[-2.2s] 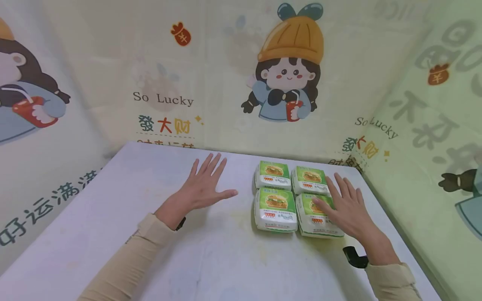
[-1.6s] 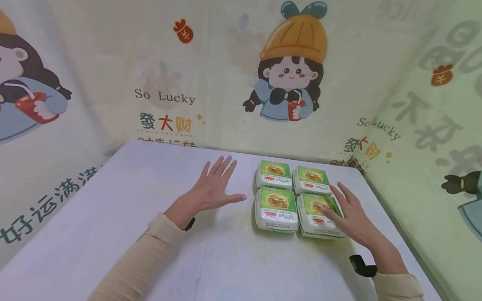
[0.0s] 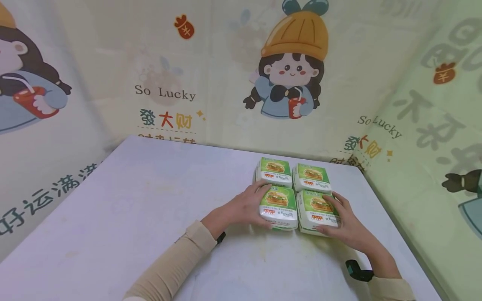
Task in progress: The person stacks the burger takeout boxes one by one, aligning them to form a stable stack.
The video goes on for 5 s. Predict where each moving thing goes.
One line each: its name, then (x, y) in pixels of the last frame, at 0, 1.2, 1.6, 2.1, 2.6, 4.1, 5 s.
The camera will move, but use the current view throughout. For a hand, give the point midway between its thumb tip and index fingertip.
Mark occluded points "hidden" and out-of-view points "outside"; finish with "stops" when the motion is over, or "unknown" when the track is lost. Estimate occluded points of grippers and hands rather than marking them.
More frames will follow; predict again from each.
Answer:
green and white burger box: (277, 207) (229, 193) (220, 193) stops
green and white burger box: (319, 213) (310, 209) (302, 206) (294, 201) (288, 195) (267, 179) (251, 177)
left hand: (273, 207) (222, 190) (213, 190) (215, 190) (219, 186) stops
right hand: (322, 212) (313, 209) (305, 207) (296, 202) (291, 196) (270, 179) (252, 178)

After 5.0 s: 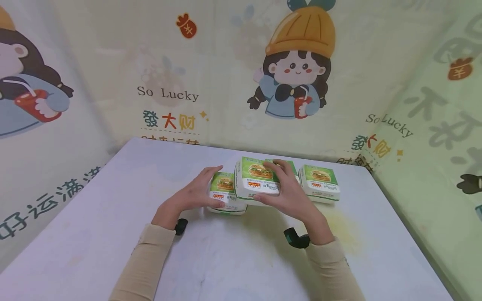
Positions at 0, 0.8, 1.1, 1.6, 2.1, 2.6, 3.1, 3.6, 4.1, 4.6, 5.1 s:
green and white burger box: (225, 194) (226, 200) (227, 204) stops
green and white burger box: (258, 180) (242, 180) (236, 177) (231, 179) stops
left hand: (223, 186) (223, 185) (224, 183) (219, 177) (219, 179) (220, 181) (218, 176) (220, 174) stops
right hand: (258, 181) (246, 181) (243, 179) (239, 180) (238, 182) (239, 181) (246, 179) (276, 176) (306, 172) (322, 175) (319, 183)

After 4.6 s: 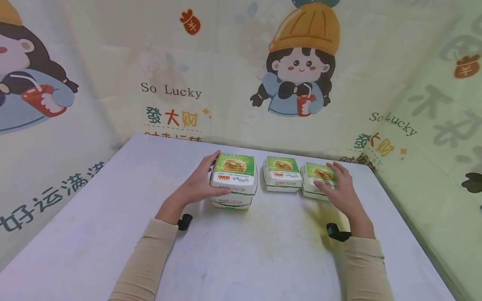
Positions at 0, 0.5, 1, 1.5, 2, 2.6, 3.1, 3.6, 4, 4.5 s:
green and white burger box: (320, 181) (321, 181) (323, 186) (324, 187) (325, 189) (331, 182) (328, 178) (323, 175) (317, 174) (311, 172)
right hand: (324, 173) (321, 181) (327, 184) (332, 187) (334, 188) (342, 181) (340, 177) (334, 175) (326, 173) (320, 170)

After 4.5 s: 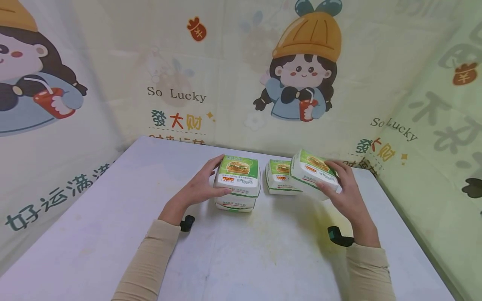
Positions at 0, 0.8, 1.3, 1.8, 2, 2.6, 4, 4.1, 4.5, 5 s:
green and white burger box: (238, 176) (238, 177) (238, 177) (238, 178) (239, 180) (238, 187) stops
green and white burger box: (314, 173) (300, 166) (285, 162) (269, 159) (260, 159) (244, 159) stops
left hand: (227, 173) (228, 172) (228, 173) (229, 172) (229, 171) (229, 173) (229, 171) (228, 170) (226, 163) (226, 158)
right hand: (323, 173) (309, 165) (293, 160) (275, 157) (267, 158) (250, 160) (250, 162) (250, 162) (258, 162) (291, 162)

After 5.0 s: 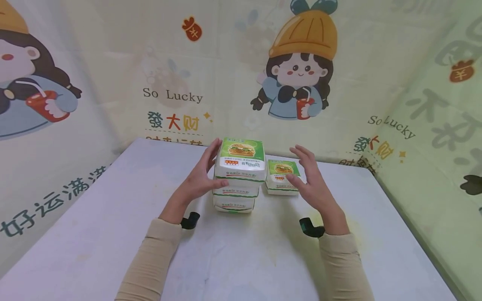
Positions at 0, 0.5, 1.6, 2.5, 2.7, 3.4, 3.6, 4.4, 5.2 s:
green and white burger box: (283, 177) (283, 177) (284, 184) (285, 187) (285, 186) (288, 183) (289, 181) (295, 173) (299, 155)
right hand: (288, 162) (294, 169) (288, 185) (290, 186) (291, 185) (294, 182) (295, 179) (301, 170) (308, 149)

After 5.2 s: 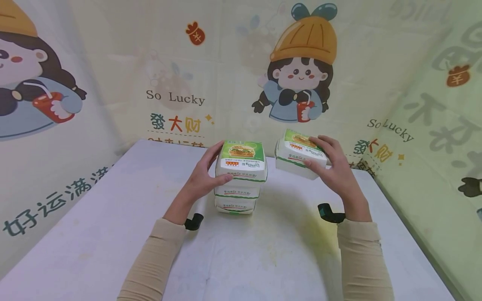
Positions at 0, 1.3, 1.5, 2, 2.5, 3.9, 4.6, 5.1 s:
green and white burger box: (301, 154) (259, 139) (253, 140) (248, 140) stops
right hand: (308, 150) (264, 135) (258, 135) (253, 139) (254, 139) (258, 138) stops

